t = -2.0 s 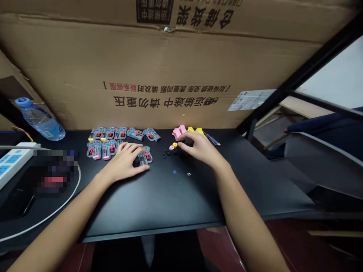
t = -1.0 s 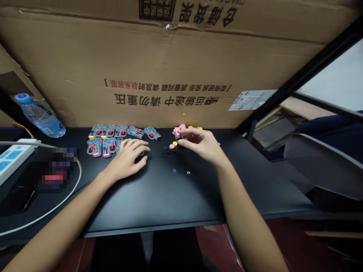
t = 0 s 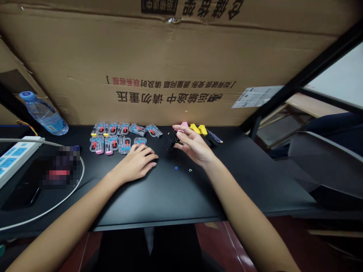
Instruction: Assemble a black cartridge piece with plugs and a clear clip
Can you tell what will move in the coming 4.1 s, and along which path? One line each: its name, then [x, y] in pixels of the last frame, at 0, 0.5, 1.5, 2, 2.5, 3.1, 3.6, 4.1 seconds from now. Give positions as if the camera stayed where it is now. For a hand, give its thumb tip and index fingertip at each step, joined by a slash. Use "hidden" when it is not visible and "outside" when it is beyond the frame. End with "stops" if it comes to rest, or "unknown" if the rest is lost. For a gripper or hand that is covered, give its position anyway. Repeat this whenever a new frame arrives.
black cartridge piece: [172, 140] [161, 147] [159, 156] [160, 156] [158, 155] [156, 151] [157, 156] [156, 161]
small black plug: hidden hidden hidden hidden hidden [168, 147] [170, 143] [158, 151]
left hand: [157, 162]/[159, 159] [154, 162]/[154, 163] [158, 150]/[157, 148] [160, 153]/[158, 149] [160, 153]/[157, 150] [158, 150]/[154, 148] [158, 153]/[157, 152] [156, 154]/[159, 154]
right hand: [176, 133]/[174, 127] [166, 140]/[163, 135] [155, 143]/[157, 146] [156, 143]/[157, 146] [177, 130]/[174, 132] [169, 150]/[170, 147] [171, 142]/[172, 144] [160, 152]/[156, 151]

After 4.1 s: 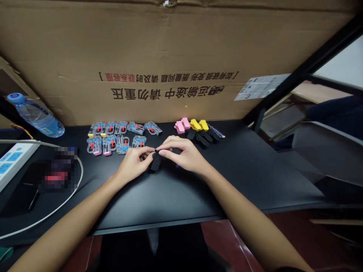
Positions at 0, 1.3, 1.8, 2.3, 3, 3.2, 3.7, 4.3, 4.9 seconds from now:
black cartridge piece: [155, 161] [153, 163] [154, 156] [152, 155] [159, 152] [160, 151] [166, 140] stops
left hand: [155, 154]/[159, 154] [152, 156]/[157, 154] [151, 153]/[156, 150] [156, 157]/[156, 150] [157, 156]/[156, 151] [157, 156]/[157, 151] [158, 152]/[161, 138] [111, 116]/[127, 113] [129, 133]/[130, 131]
right hand: [159, 151]/[155, 151] [155, 158]/[153, 156] [157, 153]/[157, 153] [157, 152]/[157, 153] [155, 154]/[155, 148] [155, 154]/[153, 146] [160, 143]/[162, 132] [163, 137]/[168, 130] [160, 143]/[167, 134]

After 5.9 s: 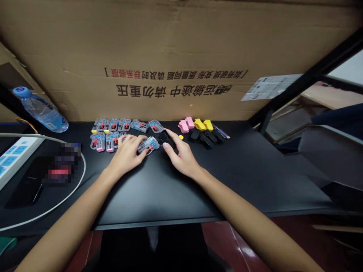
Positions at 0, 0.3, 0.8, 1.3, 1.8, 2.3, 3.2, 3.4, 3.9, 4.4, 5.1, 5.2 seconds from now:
black cartridge piece: [165, 139] [168, 137] [168, 138] [162, 147] [163, 146] [162, 147] [159, 151] [159, 150] [158, 148] [158, 148] [159, 147] [157, 145]
left hand: [147, 149]/[148, 140] [146, 143]/[149, 134] [153, 141]/[148, 137] [159, 151]/[158, 144] [156, 148]/[156, 139] [155, 148]/[154, 139] [150, 146]/[151, 142] [153, 141]/[152, 142] [151, 140]/[152, 142] [151, 139]/[152, 141] [154, 139]/[149, 138] [151, 137]/[146, 136]
right hand: [164, 144]/[161, 128] [169, 139]/[166, 127] [169, 139]/[163, 131] [162, 147]/[154, 141] [160, 152]/[155, 139] [159, 152]/[154, 139] [157, 155]/[150, 142] [158, 154]/[151, 141] [158, 155]/[152, 139] [159, 153]/[151, 136] [157, 156]/[153, 137] [156, 153]/[154, 136]

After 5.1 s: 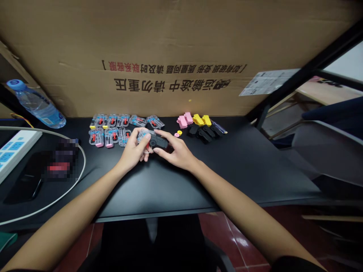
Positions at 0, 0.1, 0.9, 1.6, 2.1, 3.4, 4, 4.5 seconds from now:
black cartridge piece: [158, 141] [156, 139] [147, 141] [156, 137] [164, 132] [157, 135] [157, 134] [185, 117]
clear clip with red and blue parts: [145, 141] [142, 137] [139, 137] [148, 131] [153, 137] [149, 131] [149, 130] [179, 116]
left hand: [153, 133]/[148, 133] [150, 132]/[145, 130] [136, 127]/[138, 135] [153, 140]/[150, 133] [155, 142]/[154, 137] [153, 140]/[150, 135] [154, 140]/[152, 132] [162, 136]/[165, 128]
right hand: [156, 150]/[152, 131] [155, 147]/[153, 131] [150, 153]/[151, 140] [154, 144]/[156, 131] [171, 128]/[171, 123] [154, 144]/[157, 138] [153, 146]/[156, 132] [184, 123]/[189, 111]

